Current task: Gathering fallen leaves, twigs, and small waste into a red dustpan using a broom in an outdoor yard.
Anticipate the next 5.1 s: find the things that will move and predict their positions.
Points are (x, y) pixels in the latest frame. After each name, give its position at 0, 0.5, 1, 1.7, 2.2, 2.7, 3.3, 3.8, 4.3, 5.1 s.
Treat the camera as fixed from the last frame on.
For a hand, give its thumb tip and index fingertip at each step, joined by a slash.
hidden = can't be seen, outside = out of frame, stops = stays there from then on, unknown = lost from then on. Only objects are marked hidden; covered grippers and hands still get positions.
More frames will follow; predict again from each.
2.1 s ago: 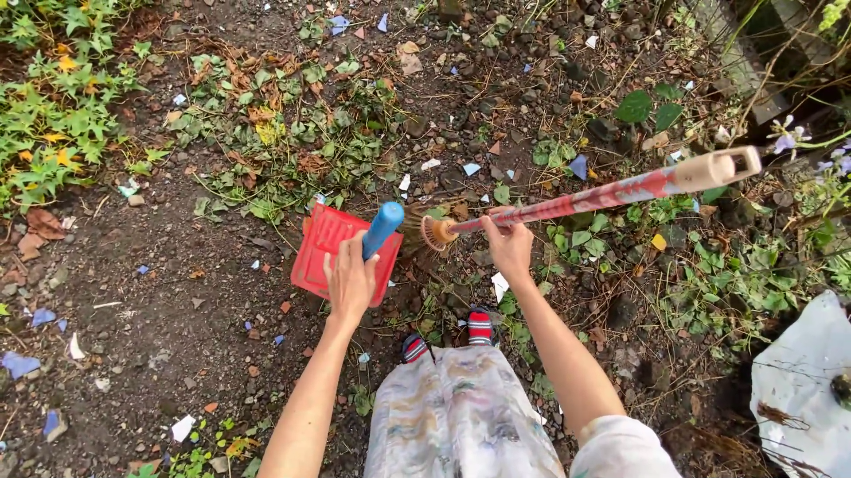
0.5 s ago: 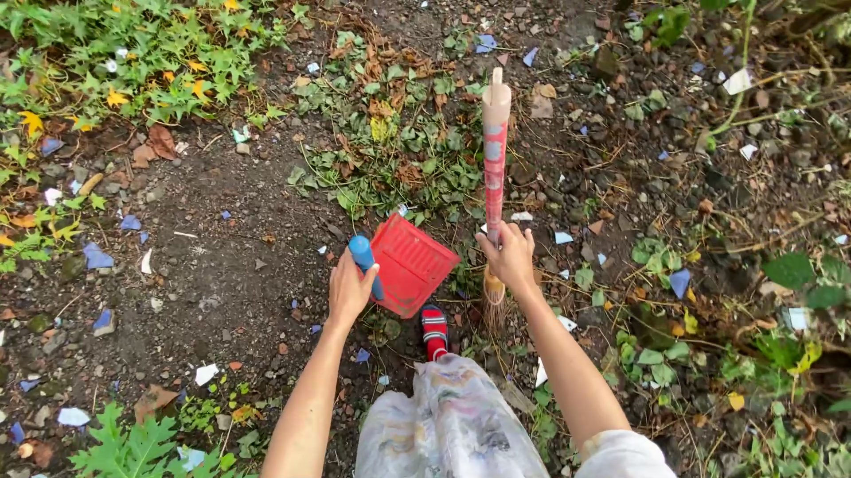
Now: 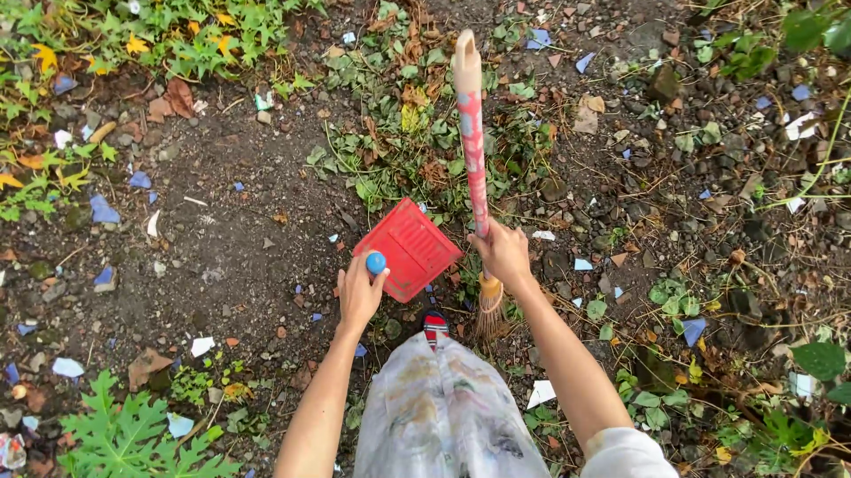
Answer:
red dustpan with blue handle: (406, 251) (364, 210) (385, 173) (443, 162) (463, 155) (543, 135) (619, 118) (608, 106) (600, 63) (522, 9)
broom with red patterned handle: (479, 202) (561, 132) (620, 142) (698, 186) (703, 191) (824, 170) (773, 205) (812, 148) (791, 95) (658, 33)
left hand: (388, 271)/(374, 255) (364, 240)/(356, 221) (375, 202)/(369, 182) (424, 175)/(422, 153) (450, 169)/(453, 146) (531, 138)/(534, 114) (592, 121)/(597, 100) (584, 113)/(594, 90) (569, 75)/(585, 56) (509, 32)/(513, 8)
right hand: (471, 235)/(482, 237) (487, 159)/(498, 151) (552, 129)/(562, 130) (624, 141)/(633, 168) (611, 175)/(620, 183) (730, 138)/(747, 138) (746, 157)/(743, 171) (778, 112)/(788, 109) (786, 33)/(807, 24) (638, 21)/(647, 12)

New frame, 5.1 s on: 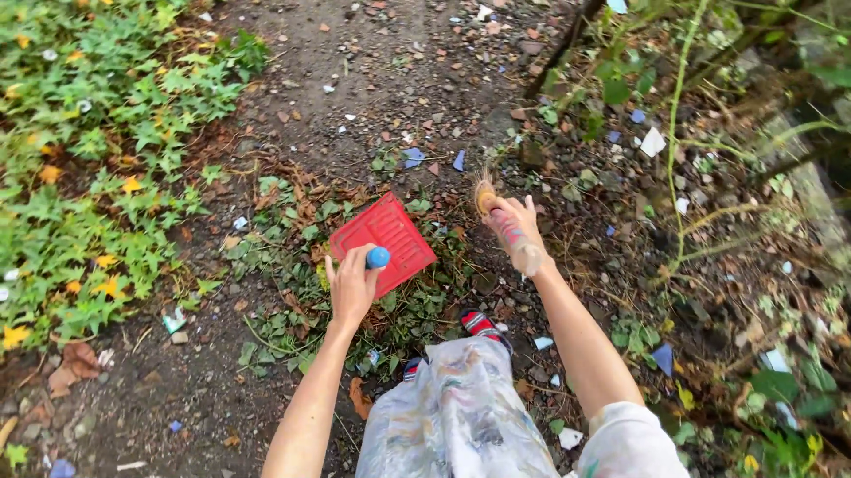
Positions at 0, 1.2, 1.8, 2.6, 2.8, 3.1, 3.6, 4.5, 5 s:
red dustpan with blue handle: (382, 244) (350, 301) (360, 426) (381, 449) (383, 453) (382, 457) (389, 457) outside outside
broom with red patterned handle: (505, 223) (369, 155) (330, 266) (306, 359) (303, 371) (306, 357) (329, 392) (349, 334) (370, 334)
left hand: (379, 266)/(373, 247) (357, 322)/(333, 329) (382, 445)/(358, 458) (404, 450)/(385, 459) (405, 454)/(386, 462) (406, 461)/outside (430, 473)/outside (422, 470)/outside (398, 450)/(347, 476)
right hand: (485, 218)/(489, 208) (385, 186)/(388, 178) (341, 301)/(332, 293) (335, 371)/(325, 361) (334, 379)/(324, 368) (335, 376)/(330, 363) (349, 384)/(339, 372) (356, 387)/(349, 382) (380, 336)/(356, 336)

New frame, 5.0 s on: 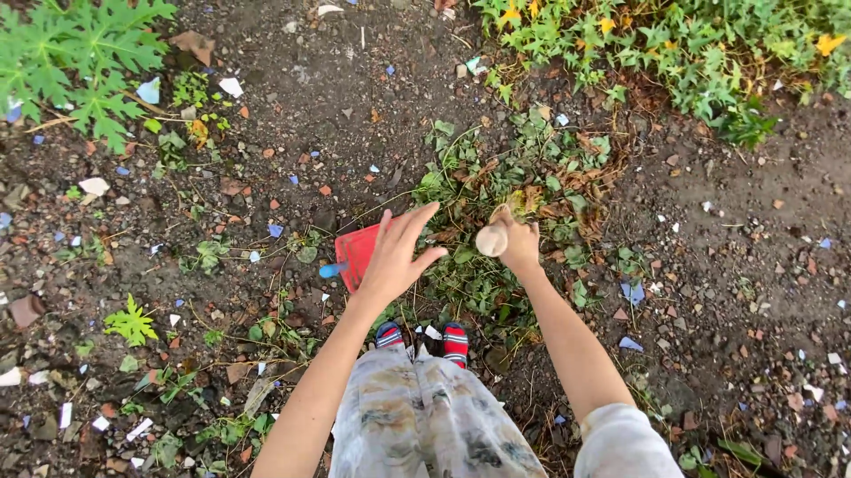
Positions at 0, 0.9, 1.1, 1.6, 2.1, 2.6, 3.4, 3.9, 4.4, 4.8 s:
broom with red patterned handle: (496, 234) (448, 254) (450, 265) (378, 295) (429, 269) (394, 280) (440, 230) (375, 311) (387, 275) (397, 273)
left hand: (444, 251)/(432, 203) (463, 276)/(460, 264) (463, 292)/(461, 280) (405, 330)/(381, 312) (421, 297)/(423, 284) (392, 310)/(403, 284) (433, 288)/(415, 245) (374, 326)/(369, 300) (386, 303)/(377, 280) (394, 297)/(400, 282)
right hand: (494, 243)/(495, 220) (463, 254)/(467, 239) (456, 262)/(456, 247) (421, 271)/(416, 252) (452, 253)/(455, 241) (410, 266)/(406, 253) (434, 250)/(440, 245) (383, 298)/(374, 270) (422, 261)/(422, 241) (415, 261)/(415, 250)

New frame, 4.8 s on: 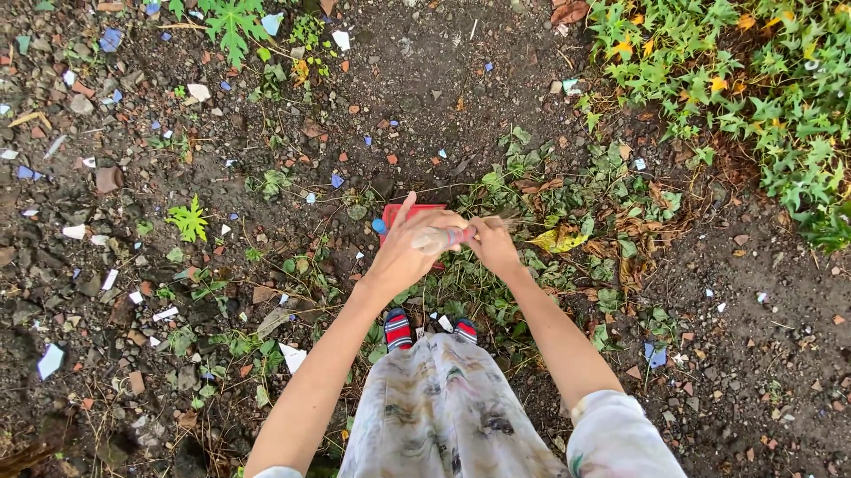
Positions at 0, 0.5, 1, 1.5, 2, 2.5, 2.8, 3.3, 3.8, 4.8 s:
red dustpan with blue handle: (399, 223) (399, 223) (399, 241) (398, 244) (401, 234) (402, 232) (400, 228) (398, 221) (401, 223) (405, 226)
broom with red patterned handle: (452, 236) (446, 253) (495, 144) (538, 131) (522, 213) (603, 204) (605, 187) (558, 232) (560, 236) (551, 266)
pile of leaves and twigs: (545, 236) (545, 236) (545, 236) (523, 258) (514, 253) (516, 255) (514, 254) (503, 244) (505, 236) (507, 245)
left hand: (451, 248)/(460, 237) (427, 245)/(435, 222) (399, 238)/(400, 214) (396, 239)/(397, 225) (380, 254)/(382, 227) (373, 272)/(371, 239) (398, 258)/(395, 225) (407, 237)/(403, 203) (396, 243)/(391, 211) (402, 254)/(401, 222)
right hand: (467, 237)/(470, 227) (432, 242)/(422, 222) (471, 188)/(483, 187) (484, 179)/(497, 186) (502, 224)/(505, 223) (540, 207)/(545, 206) (538, 205)/(547, 204) (527, 222)/(535, 224) (497, 233)/(502, 231) (518, 253)/(521, 248)

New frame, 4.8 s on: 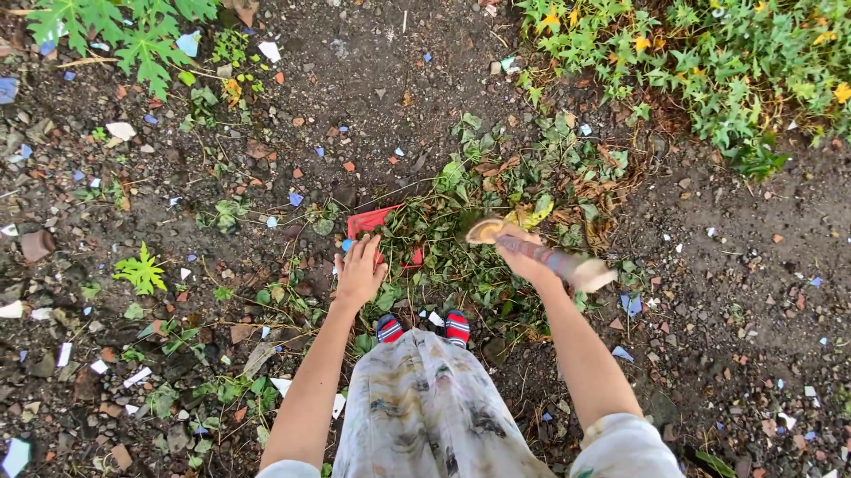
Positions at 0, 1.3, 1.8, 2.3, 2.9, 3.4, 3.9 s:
broom with red patterned handle: (532, 250) (527, 228) (568, 202) (520, 230) (560, 212) (511, 229) (515, 229)
pile of leaves and twigs: (479, 232) (463, 223) (472, 226) (460, 229) (465, 232) (456, 222) (452, 223)
left hand: (383, 266)/(375, 234) (369, 274)/(359, 244) (378, 269)/(368, 240) (361, 280)/(350, 251) (367, 277)/(357, 248) (359, 287)/(347, 258) (351, 290)/(340, 260)
right hand: (497, 243)/(500, 237) (478, 235)/(481, 231) (505, 222)/(512, 216) (473, 240)/(478, 237) (504, 229)/(511, 226) (453, 236)/(458, 232) (443, 235)/(449, 231)

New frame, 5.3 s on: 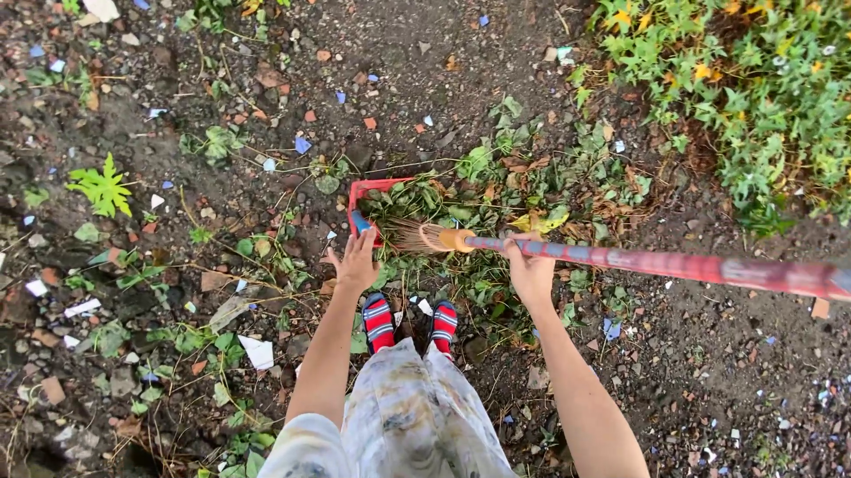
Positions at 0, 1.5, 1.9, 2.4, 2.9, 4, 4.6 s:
red dustpan with blue handle: (378, 212) (401, 225) (400, 222) (402, 224) (398, 223) (389, 232) (391, 230)
broom with red patterned handle: (572, 252) (583, 264) (623, 250) (591, 274) (587, 242) (569, 255) (595, 241)
pile of leaves and twigs: (485, 212) (504, 240) (515, 248) (508, 248) stops
left hand: (378, 264)/(372, 225) (387, 284)/(379, 250) (398, 276)/(392, 240) (400, 283)/(394, 249) (385, 284)/(378, 250) (377, 289)/(369, 254) (382, 287)/(376, 251)
right hand: (507, 241)/(508, 240) (526, 242)/(535, 239) (559, 242)/(562, 239) (554, 236)/(557, 228) (506, 234)/(513, 232) (497, 247)/(503, 246) (530, 234)/(540, 229)

